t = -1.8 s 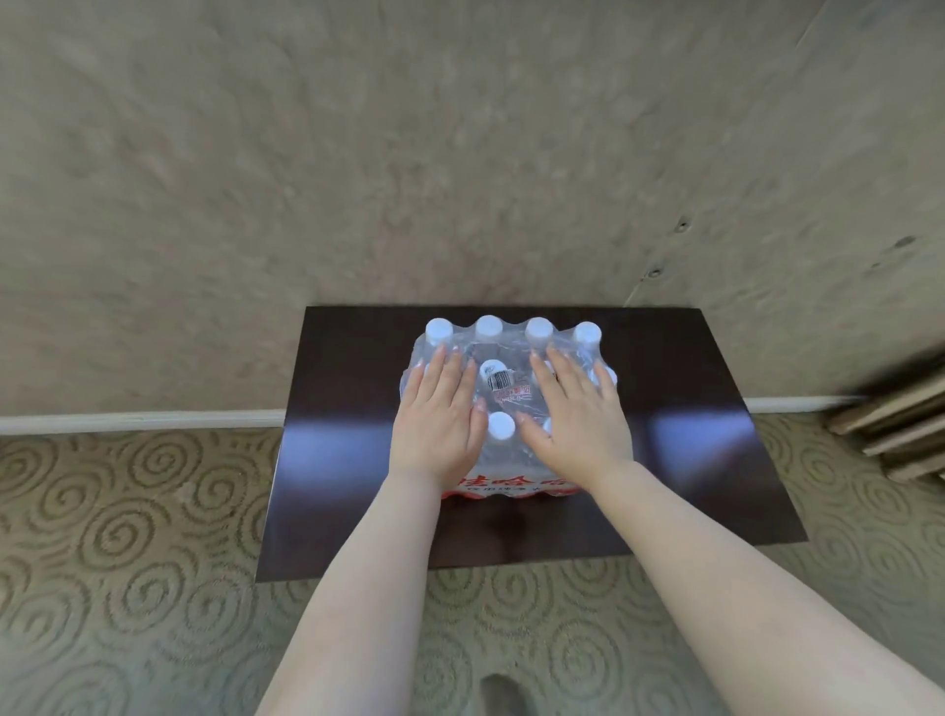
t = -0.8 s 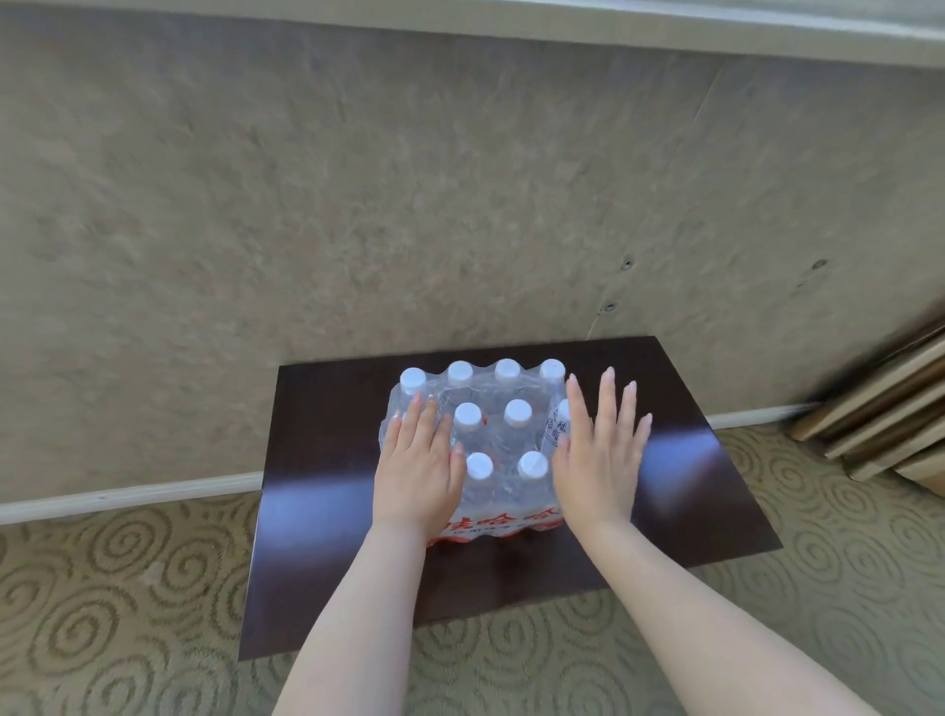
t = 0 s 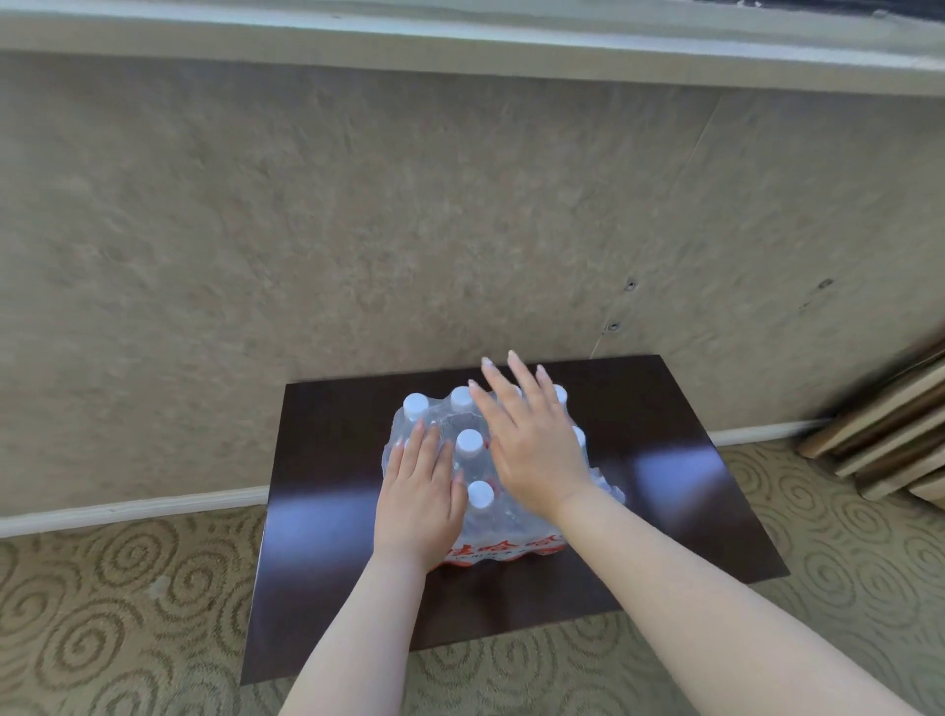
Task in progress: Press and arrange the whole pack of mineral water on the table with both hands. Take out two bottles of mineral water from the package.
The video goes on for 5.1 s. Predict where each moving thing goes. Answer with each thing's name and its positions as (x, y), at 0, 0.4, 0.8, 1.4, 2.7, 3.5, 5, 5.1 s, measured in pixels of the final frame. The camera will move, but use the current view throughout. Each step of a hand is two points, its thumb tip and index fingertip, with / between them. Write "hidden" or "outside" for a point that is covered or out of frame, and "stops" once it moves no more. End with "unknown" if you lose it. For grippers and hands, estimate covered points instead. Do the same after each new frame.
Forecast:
clear water bottle with white cap: (471, 453) (471, 453) (471, 453) (471, 453) (454, 384) (459, 388) (442, 356) (414, 346)
clear water bottle with white cap: (518, 451) (518, 451) (518, 451) (518, 451) (518, 451) (518, 451) (526, 347) (509, 329)
left hand: (458, 466)/(447, 428) (456, 470)/(445, 440) (458, 472)/(455, 450) (486, 461)/(466, 423) (431, 303)/(437, 313) (454, 306)/(461, 316) (424, 272)/(435, 272) (389, 252)/(399, 253)
right hand: (502, 425)/(482, 381) (529, 466)/(535, 434) (536, 468)/(534, 433) (535, 467)/(535, 432) (533, 471)/(531, 436) (506, 458)/(502, 420) (509, 229)/(497, 255) (485, 200)/(471, 235)

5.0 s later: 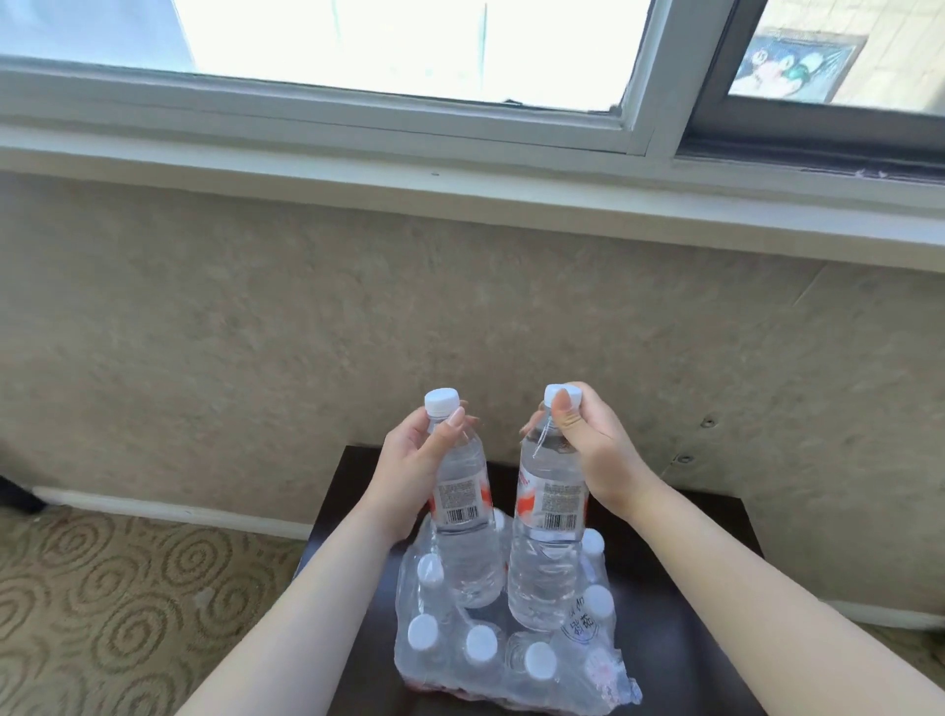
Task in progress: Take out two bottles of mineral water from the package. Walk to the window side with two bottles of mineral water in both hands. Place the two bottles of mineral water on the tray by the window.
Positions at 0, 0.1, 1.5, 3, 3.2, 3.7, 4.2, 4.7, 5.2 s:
clear water bottle with white cap: (462, 502) (433, 493) hidden hidden hidden outside outside outside outside
clear water bottle with white cap: (549, 512) (530, 496) hidden hidden outside outside outside outside outside
left hand: (462, 413)/(475, 413) (428, 399)/(441, 396) unknown
right hand: (552, 389)/(539, 405) (528, 367)/(513, 389) unknown

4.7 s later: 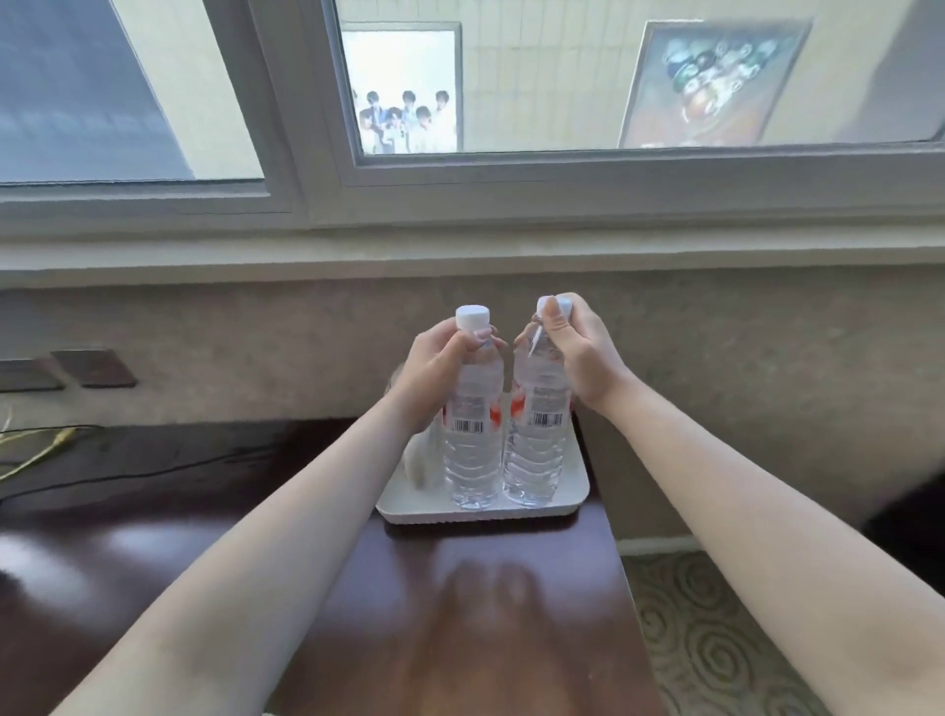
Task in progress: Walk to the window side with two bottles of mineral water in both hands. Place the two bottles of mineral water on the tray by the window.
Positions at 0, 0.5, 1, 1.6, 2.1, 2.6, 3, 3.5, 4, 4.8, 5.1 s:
clear water bottle with white cap: (472, 413) (504, 386) (499, 385) (499, 388) (498, 401) (498, 399) (498, 400) (499, 392) (499, 392) (502, 368) (502, 368)
clear water bottle with white cap: (539, 407) (547, 386) (535, 382) (534, 390) (536, 397) (538, 399) (538, 401) (542, 391) (536, 387) (537, 366) (536, 365)
left hand: (483, 335)/(497, 337) (518, 344)/(525, 343) (508, 357)/(512, 358) (510, 361)/(507, 364) (514, 386)/(504, 375) (508, 359)/(487, 333) (515, 368)/(488, 369) (515, 369)/(495, 365) (507, 380)/(504, 359) (511, 365)/(502, 344) (512, 366)/(500, 345)
right hand: (539, 296)/(533, 318) (546, 326)/(546, 339) (532, 336)/(531, 343) (534, 352)/(532, 356) (537, 359)/(532, 359) (535, 364)/(540, 332) (537, 389)/(526, 366) (528, 374)/(538, 354) (515, 368)/(534, 350) (536, 371)/(537, 359) (533, 370)/(534, 353)

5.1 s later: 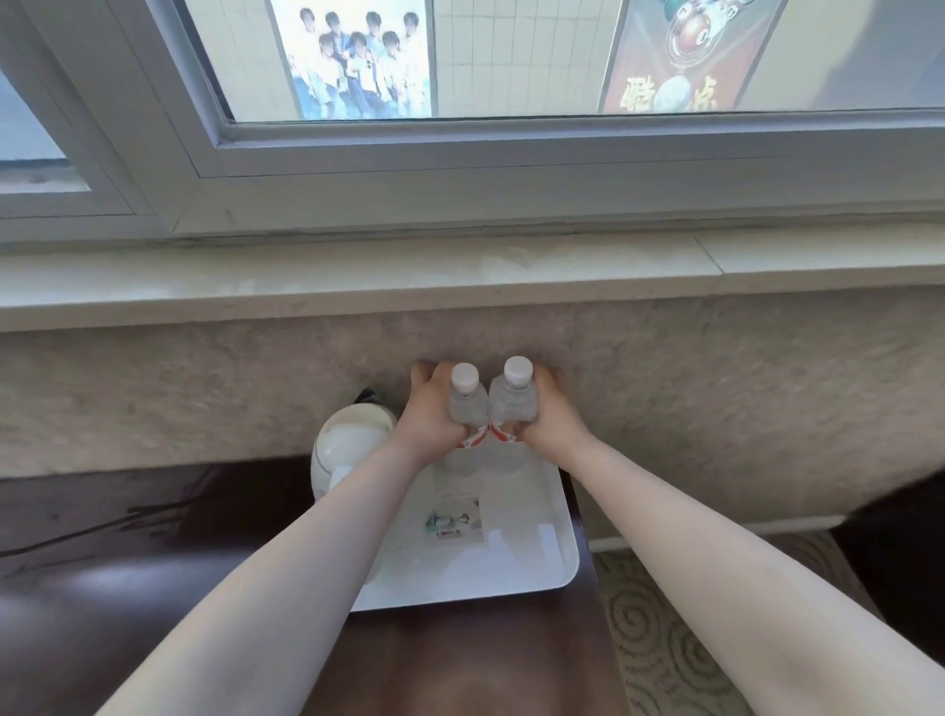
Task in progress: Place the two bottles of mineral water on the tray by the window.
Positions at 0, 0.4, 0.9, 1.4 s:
left hand: (481, 415)/(466, 382) (465, 423)/(456, 381) (469, 423)/(455, 377) (477, 423)/(436, 369)

